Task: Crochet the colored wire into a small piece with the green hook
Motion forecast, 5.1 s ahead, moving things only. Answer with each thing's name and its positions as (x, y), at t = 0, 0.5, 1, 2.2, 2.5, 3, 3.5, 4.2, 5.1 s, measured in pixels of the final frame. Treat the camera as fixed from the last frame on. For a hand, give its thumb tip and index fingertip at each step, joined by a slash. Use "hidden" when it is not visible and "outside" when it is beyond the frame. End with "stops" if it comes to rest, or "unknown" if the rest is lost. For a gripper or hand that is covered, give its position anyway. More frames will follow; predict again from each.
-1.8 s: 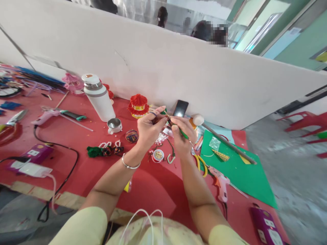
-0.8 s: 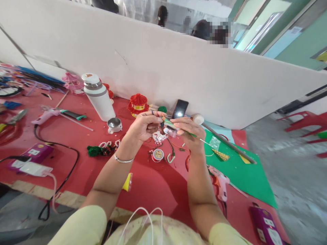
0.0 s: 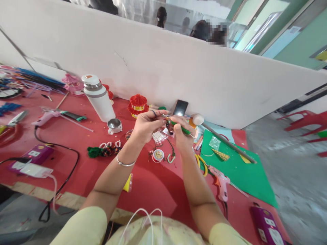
green crochet hook: (181, 128) (183, 121) (179, 110) (198, 129) (200, 131) (190, 134) (193, 132) (192, 131) (191, 142)
colored wire crochet piece: (167, 124) (169, 123) (166, 118) (179, 127) (178, 125) (177, 122) (176, 124) (175, 125) (175, 128)
left hand: (167, 121)/(167, 114) (168, 118)/(165, 115) (165, 111)/(161, 110) (176, 123)/(176, 121) (177, 123)/(177, 115) (179, 119)/(169, 104) (180, 122)/(168, 102) (177, 120)/(170, 107) (176, 122)/(174, 112)
right hand: (175, 124)/(170, 120) (171, 122)/(167, 123) (177, 119)/(177, 114) (190, 118)/(179, 129) (190, 116)/(180, 131) (185, 121)/(176, 129) (186, 121)/(174, 130) (185, 123)/(174, 128) (174, 134)/(176, 127)

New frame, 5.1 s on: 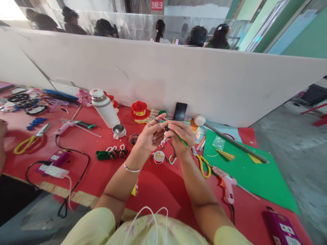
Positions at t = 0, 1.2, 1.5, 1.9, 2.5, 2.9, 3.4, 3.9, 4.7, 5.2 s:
green crochet hook: (182, 140) (186, 131) (180, 135) (181, 133) (187, 127) (189, 128) (189, 128) (189, 129) (189, 129) (180, 135)
left hand: (166, 123)/(167, 114) (167, 128)/(168, 120) (168, 123)/(161, 107) (168, 124)/(166, 114) (167, 128)/(166, 119) (167, 131)/(167, 122) (166, 130)/(166, 125) (166, 128)/(165, 128) (166, 129)/(166, 123) (162, 124)/(160, 117)
right hand: (166, 134)/(168, 128) (178, 133)/(171, 129) (165, 130)/(164, 124) (169, 127)/(169, 122) (179, 122)/(174, 123) (179, 123)/(175, 126) (179, 123)/(175, 127) (178, 124)/(175, 128) (176, 124)/(171, 128) (167, 128)/(164, 129)

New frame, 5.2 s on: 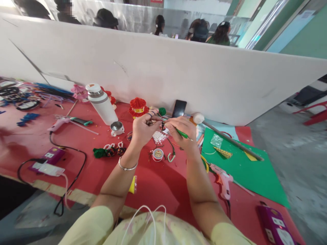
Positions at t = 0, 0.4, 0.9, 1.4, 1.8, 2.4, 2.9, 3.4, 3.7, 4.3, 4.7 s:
green crochet hook: (181, 133) (173, 137) (177, 135) (180, 136) (186, 131) (179, 133) (180, 132) (184, 133) (185, 133) (184, 129) (179, 131)
left hand: (162, 122)/(160, 115) (161, 119)/(157, 109) (163, 119)/(156, 104) (161, 123)/(159, 112) (162, 126)/(161, 117) (166, 120)/(160, 108) (164, 120)/(159, 111) (161, 121)/(159, 112) (161, 124)/(161, 115) (165, 125)/(165, 117) (166, 119)/(161, 111)
right hand: (168, 126)/(165, 127) (159, 131)/(159, 125) (161, 129)/(160, 124) (164, 133)/(162, 126) (172, 129)/(168, 131) (165, 128)/(164, 123) (166, 131)/(166, 124) (168, 132)/(166, 125) (171, 133)/(168, 128) (173, 128)/(168, 126) (166, 125)/(164, 121)

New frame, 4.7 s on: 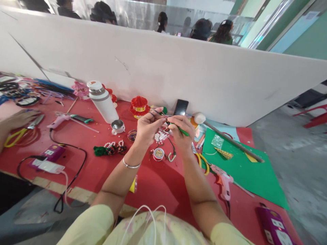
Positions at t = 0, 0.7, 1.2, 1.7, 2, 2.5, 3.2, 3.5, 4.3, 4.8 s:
green crochet hook: (182, 131) (188, 131) (193, 132) (193, 132) (186, 132) (189, 133) (180, 132) (182, 134) (190, 127) (189, 129)
colored wire crochet piece: (167, 122) (167, 126) (165, 129) (170, 128) (168, 126) (166, 129) (164, 120) (168, 124) (170, 129) (169, 129)
left hand: (169, 119)/(164, 110) (167, 121)/(165, 114) (165, 124)/(166, 117) (169, 125)/(168, 116) (170, 123)/(167, 114) (165, 124)/(166, 117) (171, 121)/(165, 111) (171, 123)/(171, 117) (171, 127)/(169, 119) (172, 126)/(169, 117)
right hand: (169, 125)/(167, 121) (174, 133)/(173, 123) (177, 134)/(174, 128) (179, 133)/(175, 128) (172, 133)/(170, 126) (174, 136)/(173, 128) (167, 128)/(165, 121) (170, 129)/(169, 123) (181, 125)/(176, 124) (178, 130)/(174, 125)

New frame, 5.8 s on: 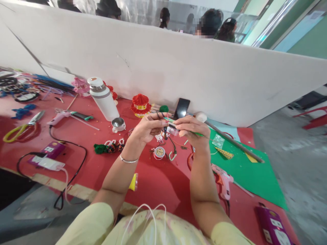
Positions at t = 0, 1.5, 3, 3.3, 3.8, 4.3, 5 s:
green crochet hook: (193, 133) (190, 135) (194, 124) stops
colored wire crochet piece: (165, 129) (160, 127) (171, 127) (170, 128) stops
left hand: (168, 124)/(170, 117) (162, 122)/(166, 115) (171, 125)/(170, 119) (171, 125)/(171, 121) (170, 126)/(170, 123) (170, 126)/(170, 124) (170, 127)/(170, 127)
right hand: (178, 134)/(176, 128) (172, 134)/(170, 128) (189, 120)/(182, 122) (187, 122)/(181, 124) (186, 122)/(180, 124) (185, 121)/(181, 124) (183, 122)/(179, 125)

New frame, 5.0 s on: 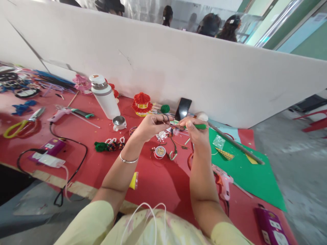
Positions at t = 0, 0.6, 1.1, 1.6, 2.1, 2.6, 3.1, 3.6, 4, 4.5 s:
green crochet hook: (196, 126) (196, 127) (195, 127) (195, 127) (195, 127) (194, 127) (189, 128) (183, 130) (181, 134) (177, 135)
colored wire crochet piece: (172, 129) (171, 129) (170, 128) (172, 128) (171, 128) (170, 128) (169, 126) (166, 118) stops
left hand: (172, 127)/(172, 126) (170, 127)/(168, 127) (170, 126)/(171, 124) (170, 126)/(170, 125) (171, 126)/(171, 127) (169, 126)/(168, 128) (168, 124)/(166, 126) (166, 117)/(165, 118) (168, 117)/(167, 110) (171, 115)/(167, 107)
right hand: (186, 122)/(181, 125) (181, 123)/(179, 126) (181, 122)/(177, 125) (184, 120)/(180, 124) (183, 122)/(180, 125) (180, 122)/(176, 127) (176, 124)/(172, 126) (169, 125)/(167, 122) (167, 127)/(167, 121) (169, 123)/(167, 118)

